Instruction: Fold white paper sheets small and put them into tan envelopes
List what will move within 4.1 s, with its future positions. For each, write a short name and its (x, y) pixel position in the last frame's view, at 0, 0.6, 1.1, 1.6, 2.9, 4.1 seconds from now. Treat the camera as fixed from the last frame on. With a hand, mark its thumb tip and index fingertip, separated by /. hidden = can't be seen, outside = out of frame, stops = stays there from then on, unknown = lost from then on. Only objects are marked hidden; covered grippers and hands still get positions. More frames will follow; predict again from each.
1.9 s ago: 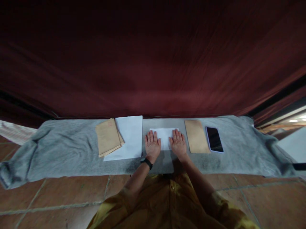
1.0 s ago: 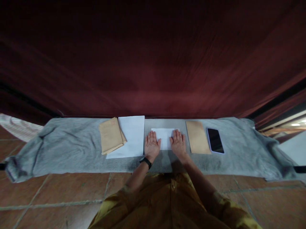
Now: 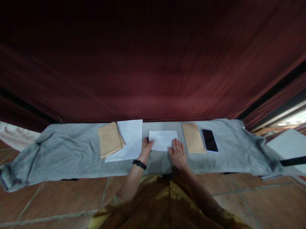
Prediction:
folded white paper sheet: (163, 141) (169, 131) (165, 141) stops
left hand: (154, 140)/(151, 138) (157, 138)/(155, 136) (154, 144)/(151, 133) (163, 145)/(164, 136) (163, 142)/(163, 135) (163, 151)/(163, 143)
right hand: (170, 149)/(174, 141) (175, 134)/(169, 132) (179, 147)/(181, 141) (166, 142)/(165, 136) (165, 139)/(165, 133) (166, 148)/(164, 141)

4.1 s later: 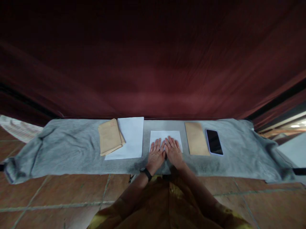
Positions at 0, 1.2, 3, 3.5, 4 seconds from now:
folded white paper sheet: (165, 141) (166, 141) (166, 141) (165, 140) (171, 129)
left hand: (164, 151)/(164, 142) (164, 142)/(161, 134) (154, 141)/(150, 135) (157, 141)/(155, 141) (160, 137)/(161, 139)
right hand: (167, 147)/(166, 141) (175, 160)/(177, 150) (170, 151)/(169, 143) (167, 154)/(169, 143) (178, 135)/(172, 130)

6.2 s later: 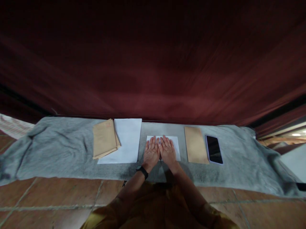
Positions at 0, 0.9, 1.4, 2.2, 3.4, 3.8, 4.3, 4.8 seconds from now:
left hand: (158, 148)/(158, 140) (161, 160)/(160, 149) (164, 171)/(165, 159) (165, 144)/(165, 136) (156, 153)/(152, 144) (158, 148)/(153, 138) (154, 150)/(150, 141) (153, 149)/(151, 150)
right hand: (161, 146)/(160, 139) (170, 150)/(174, 141) (169, 155)/(170, 146) (165, 171)/(164, 160) (167, 147)/(169, 139) (167, 148)/(169, 139) (163, 150)/(165, 141) (164, 151)/(164, 143)

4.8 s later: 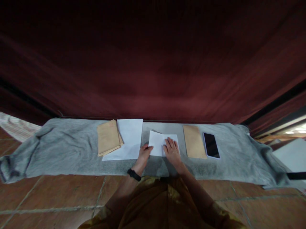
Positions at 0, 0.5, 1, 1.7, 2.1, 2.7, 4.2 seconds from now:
folded white paper sheet: (163, 144) (162, 133) (166, 142) (165, 145) stops
left hand: (155, 145)/(152, 147) (156, 135)/(157, 134) unknown
right hand: (165, 148)/(165, 140) (167, 142)/(166, 134) (176, 144)/(175, 142) (178, 152)/(179, 146) (179, 151)/(178, 145) (168, 146)/(171, 139) (170, 143)/(174, 135)

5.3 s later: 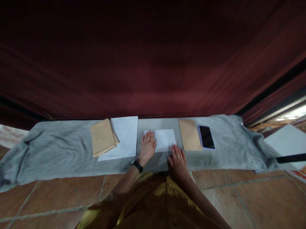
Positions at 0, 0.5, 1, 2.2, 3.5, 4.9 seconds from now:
left hand: (154, 141)/(153, 133) (152, 138)/(154, 135) (149, 144)/(148, 146) (149, 142)/(148, 145) (157, 142)/(155, 134) (156, 138)/(152, 131)
right hand: (171, 159)/(171, 148) (172, 159)/(172, 148) (172, 157)/(168, 146) (169, 142)/(169, 143) (160, 139)/(159, 133) (166, 139)/(167, 132)

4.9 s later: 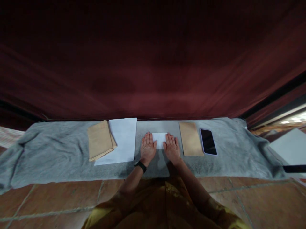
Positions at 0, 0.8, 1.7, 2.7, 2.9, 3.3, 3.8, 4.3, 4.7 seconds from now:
left hand: (155, 142)/(151, 134) (156, 142)/(152, 134) (154, 150)/(160, 145) (151, 143)/(148, 143) (151, 146)/(147, 139) (150, 147)/(151, 140) (157, 146)/(157, 137) (163, 144)/(160, 135) (158, 145)/(155, 136)
right hand: (165, 143)/(166, 135) (164, 143)/(166, 135) (169, 142)/(168, 136) (164, 144)/(165, 145) (169, 145)/(171, 138) (170, 146)/(170, 140) (161, 145)/(162, 137) (167, 145)/(168, 137) (167, 145)/(167, 136)

